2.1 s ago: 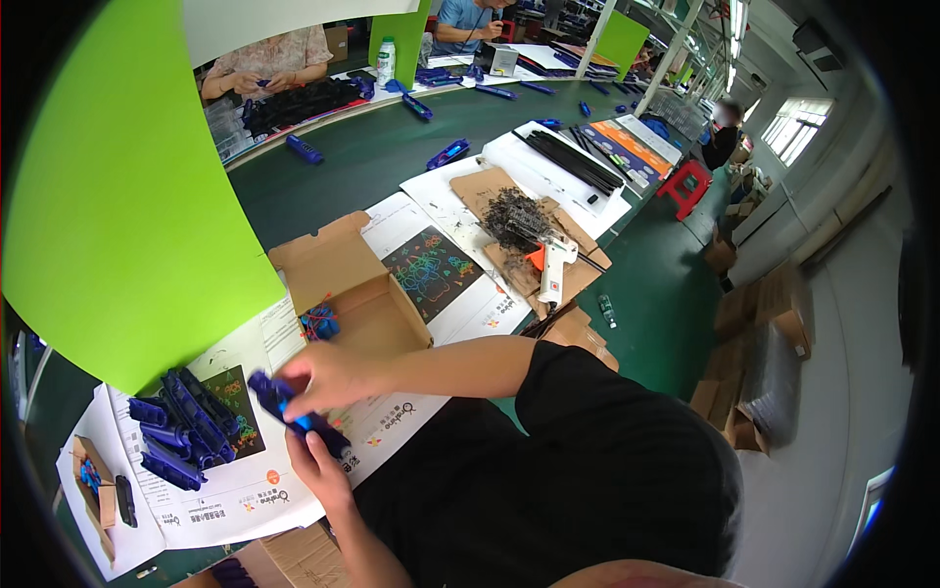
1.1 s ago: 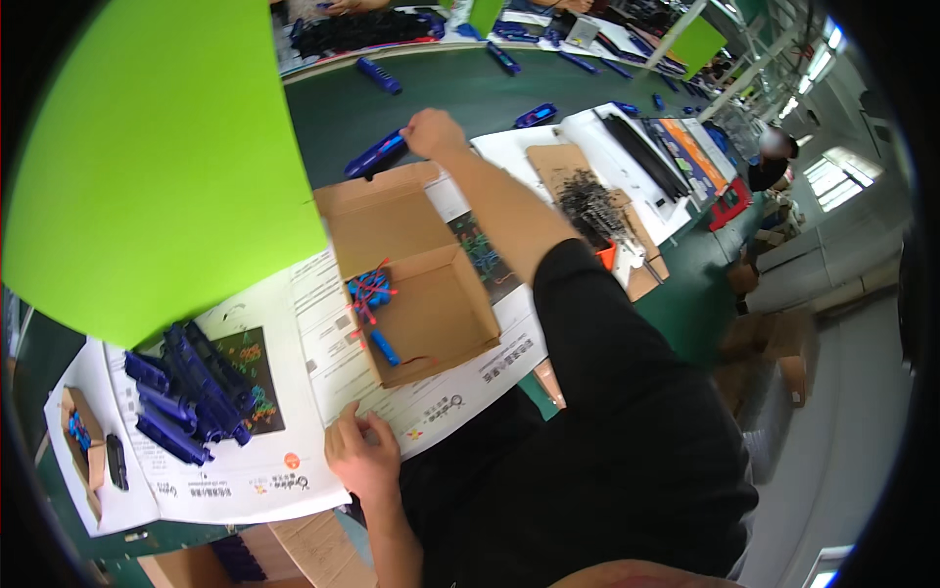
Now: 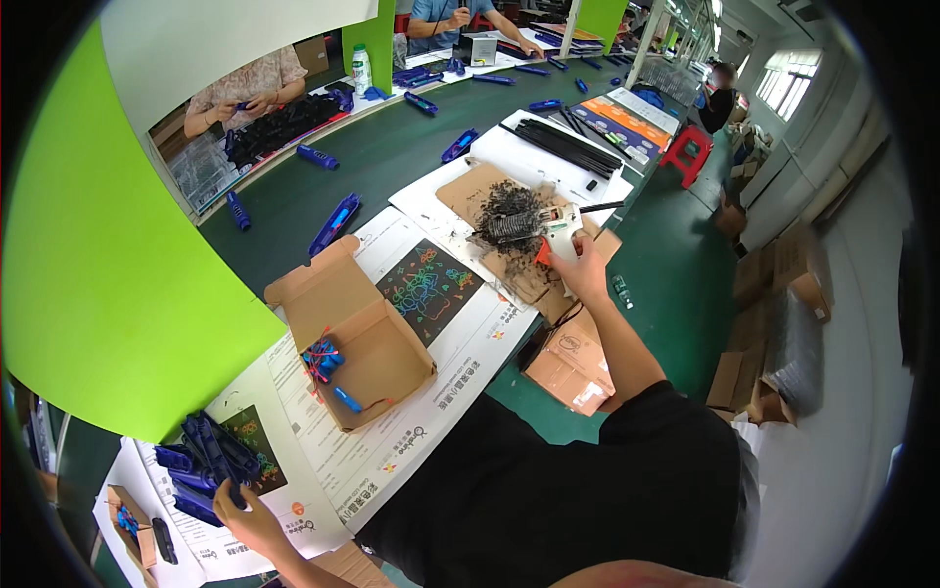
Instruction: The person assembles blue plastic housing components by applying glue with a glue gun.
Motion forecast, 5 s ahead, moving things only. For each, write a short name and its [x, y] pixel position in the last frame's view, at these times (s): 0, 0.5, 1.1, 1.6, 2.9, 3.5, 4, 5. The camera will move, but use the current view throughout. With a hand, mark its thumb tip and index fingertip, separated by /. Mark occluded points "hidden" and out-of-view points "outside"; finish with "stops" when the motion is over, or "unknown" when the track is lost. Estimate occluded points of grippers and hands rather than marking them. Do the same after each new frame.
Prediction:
white hot glue gun: [546, 225] [561, 220] [559, 221] [557, 197] [379, 381] [367, 359] [349, 358] [472, 300]
blue plastic housing: [220, 463] [236, 472] [329, 384] [289, 423] [296, 424] [300, 419] [302, 419] [283, 433]
left hand: [242, 491]/[227, 486] [233, 491]/[192, 485] [332, 426]/[311, 406] [303, 443]/[316, 415] [309, 442]/[337, 429] [309, 442]/[341, 432] [312, 442]/[342, 432] [292, 457]/[305, 424]
right hand: [551, 257]/[573, 244] [558, 251]/[572, 236] [566, 248]/[568, 244] [563, 230]/[564, 216] [426, 400]/[408, 393] [416, 387]/[400, 378] [398, 378]/[369, 357] [386, 344]/[382, 326]

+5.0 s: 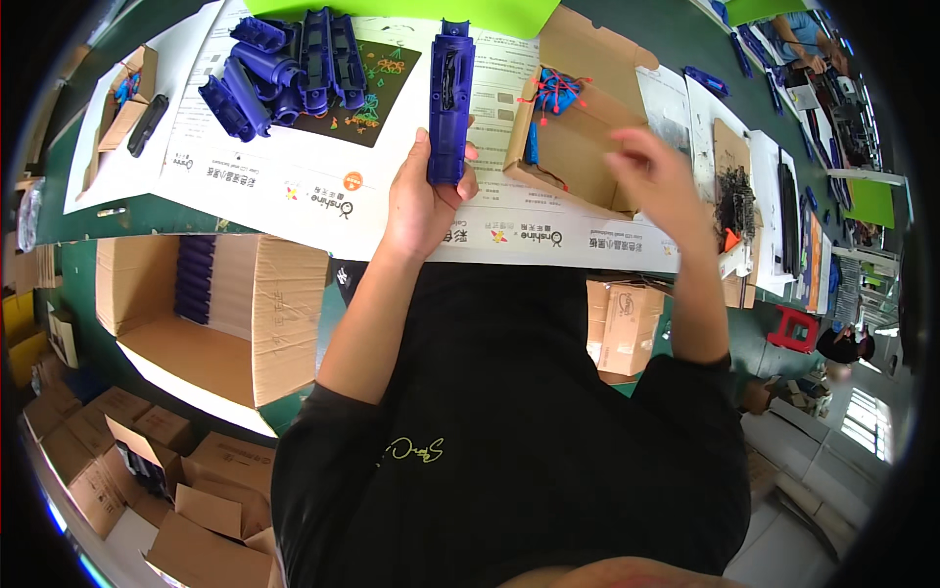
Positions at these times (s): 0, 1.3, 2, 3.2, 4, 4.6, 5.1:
white hot glue gun: [739, 235] [739, 235] hidden [737, 243] [737, 240] [738, 231] [768, 188]
blue plastic housing: [449, 103] [484, 113] [665, 32] [692, 58] stops
blue battery with red wire: [532, 144] [486, 97] [668, 33] [697, 62] stops
blue plastic housing: hidden hidden hidden [415, 84] [379, 123] [361, 132] [428, 115]
left hand: [420, 133]/[470, 121] [450, 146]/[492, 152] [476, 173]/[479, 169] [400, 157]/[388, 145] [367, 110]/[327, 52] [394, 147]/[352, 113] [408, 121]/[432, 105]
right hand: [624, 160]/[628, 144] [479, 116]/[477, 91] [686, 42]/[678, 39] [723, 269]/[723, 263] [723, 266]/[728, 256] [732, 276]/[735, 256] [754, 242]/[760, 214]

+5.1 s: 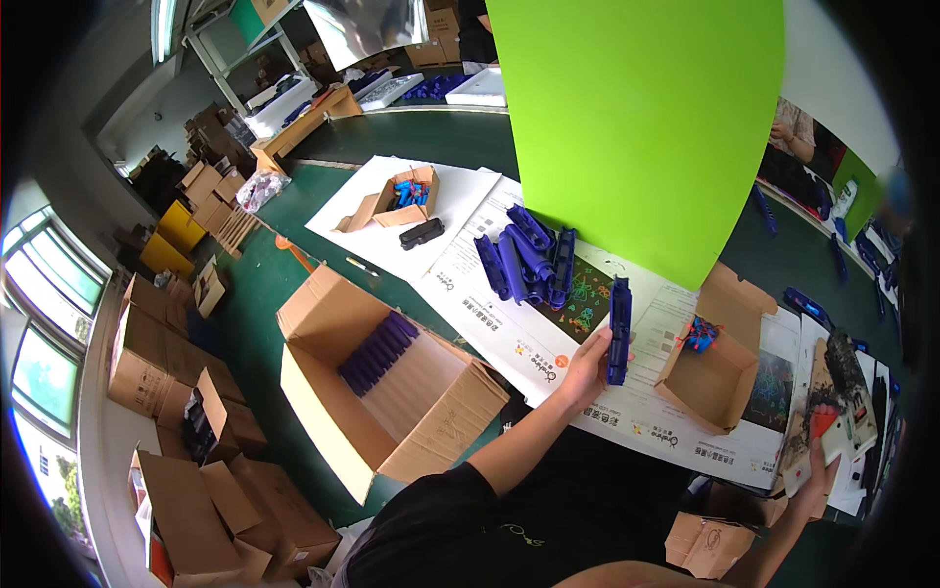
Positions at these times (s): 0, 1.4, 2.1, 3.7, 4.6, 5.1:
white hot glue gun: [849, 400] [693, 381] [703, 362] [828, 456] stops
blue battery with red wire: hidden hidden hidden hidden [728, 343] [639, 382]
right hand: [820, 445]/[832, 423] [687, 434]/[687, 411] [691, 417]/[692, 401] [832, 469]/[835, 483] [735, 355]/[741, 340] [649, 385]/[646, 368]

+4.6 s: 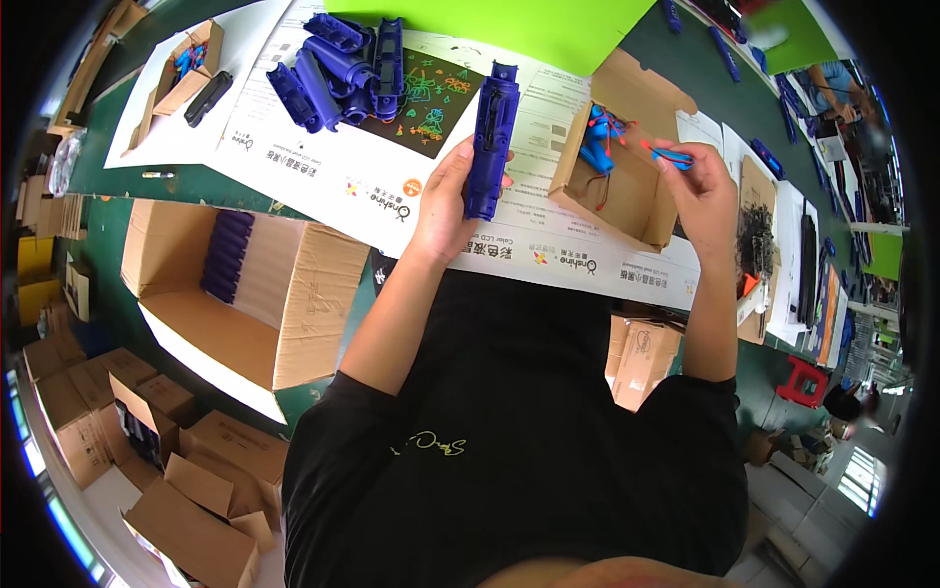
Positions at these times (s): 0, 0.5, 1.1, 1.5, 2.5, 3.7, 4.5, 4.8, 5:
white hot glue gun: [758, 276] [758, 276] [758, 276] [758, 276] [758, 276] [756, 282] [756, 265] [777, 264] [816, 311]
blue plastic housing: [491, 143] [491, 146] [495, 152] [504, 142] [710, 60] [736, 118] stops
blue battery with red wire: [671, 156] [545, 218] [517, 144] [507, 132] [713, 62] [741, 121] stops
left hand: [469, 147]/[498, 139] [467, 154]/[501, 144] [468, 155]/[503, 150] [474, 145]/[506, 144] [469, 155]/[493, 158] [475, 164]/[491, 171] [485, 165]/[500, 172] [463, 166]/[478, 172] [431, 110]/[439, 108]
right hand: [665, 165]/[672, 147] [552, 208]/[542, 185] [521, 135]/[522, 117] [504, 132]/[514, 103] [698, 59]/[701, 59] [735, 295]/[736, 320] [725, 296]/[735, 283] [755, 294]/[756, 291] [784, 329]/[789, 324]

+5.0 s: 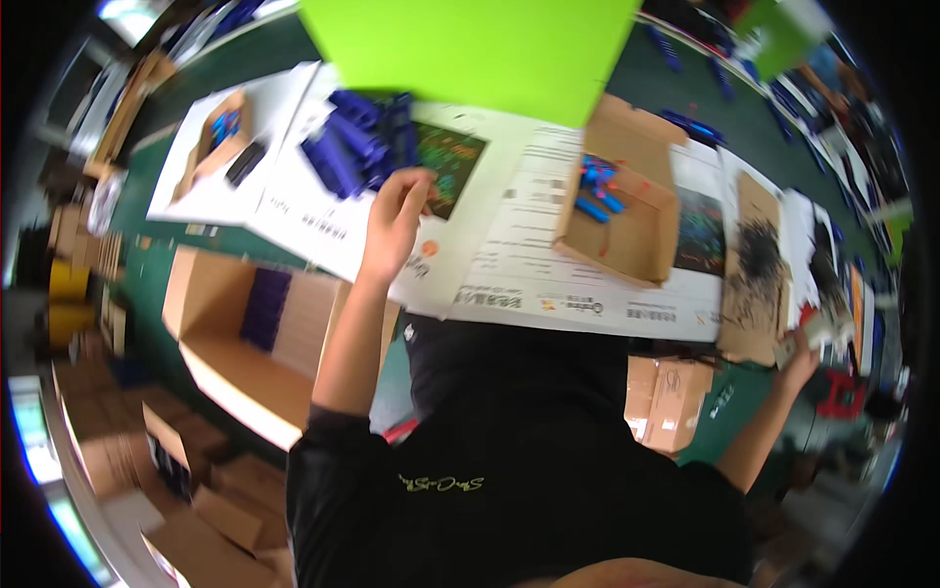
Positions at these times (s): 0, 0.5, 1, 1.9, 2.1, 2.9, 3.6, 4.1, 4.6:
white hot glue gun: [828, 303] [797, 268] [804, 288] [657, 218] [627, 208] [597, 221] [596, 227] [608, 212] [573, 210]
blue plastic housing: [402, 132] [383, 129] [459, 181] [478, 197] [477, 204] [490, 205] [487, 207] [499, 200] [485, 210]
left hand: [423, 185]/[431, 182] [402, 149]/[387, 146] [431, 177]/[441, 162] [481, 209]/[490, 215] [453, 208]/[492, 225] [463, 213]/[495, 209] [458, 217]/[494, 212] [473, 209]/[505, 217] [453, 216]/[481, 237]
right hand: [798, 330]/[804, 324] [777, 304]/[778, 276] [785, 321]/[781, 293] [651, 287]/[652, 219] [623, 273]/[610, 226] [601, 277]/[592, 252] [596, 282]/[592, 259] [610, 268]/[603, 242] [582, 269]/[580, 235]

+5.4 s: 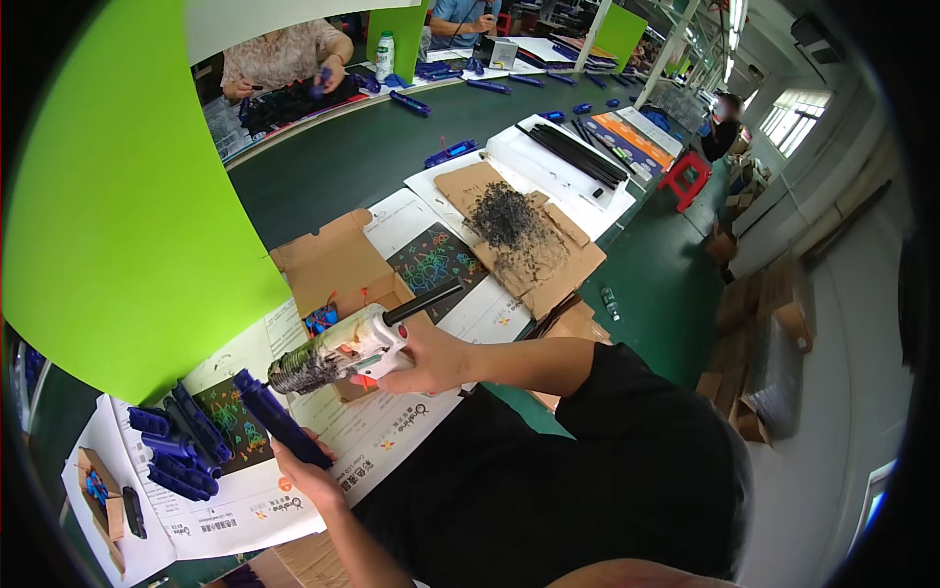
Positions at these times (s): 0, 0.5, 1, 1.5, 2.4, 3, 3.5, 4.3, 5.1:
white hot glue gun: [347, 350] [569, 211] [556, 238] [556, 238] [556, 238] [556, 238] [556, 238] hidden [546, 226]
blue plastic housing: [282, 420] [279, 430] [273, 433] [286, 408] [292, 413] [291, 419] [312, 212] [354, 186] [354, 186]
blue battery with red wire: hidden [349, 328] [349, 328] [365, 323] [290, 416] [284, 422] [312, 203] [360, 183] [360, 183]
left hand: [271, 444]/[297, 427] [270, 450]/[284, 421] [267, 454]/[280, 424] [280, 435]/[300, 411] [278, 444]/[303, 419] [294, 435]/[308, 424] [285, 427]/[283, 405] [292, 420]/[316, 408] [243, 436]/[218, 417]
right hand: [382, 382]/[363, 369] [577, 224]/[565, 224] [471, 259]/[441, 242] [379, 325]/[365, 313] [290, 417]/[278, 399] [290, 425]/[276, 381] [321, 191]/[325, 190] [369, 156]/[368, 159] [563, 247]/[587, 241]

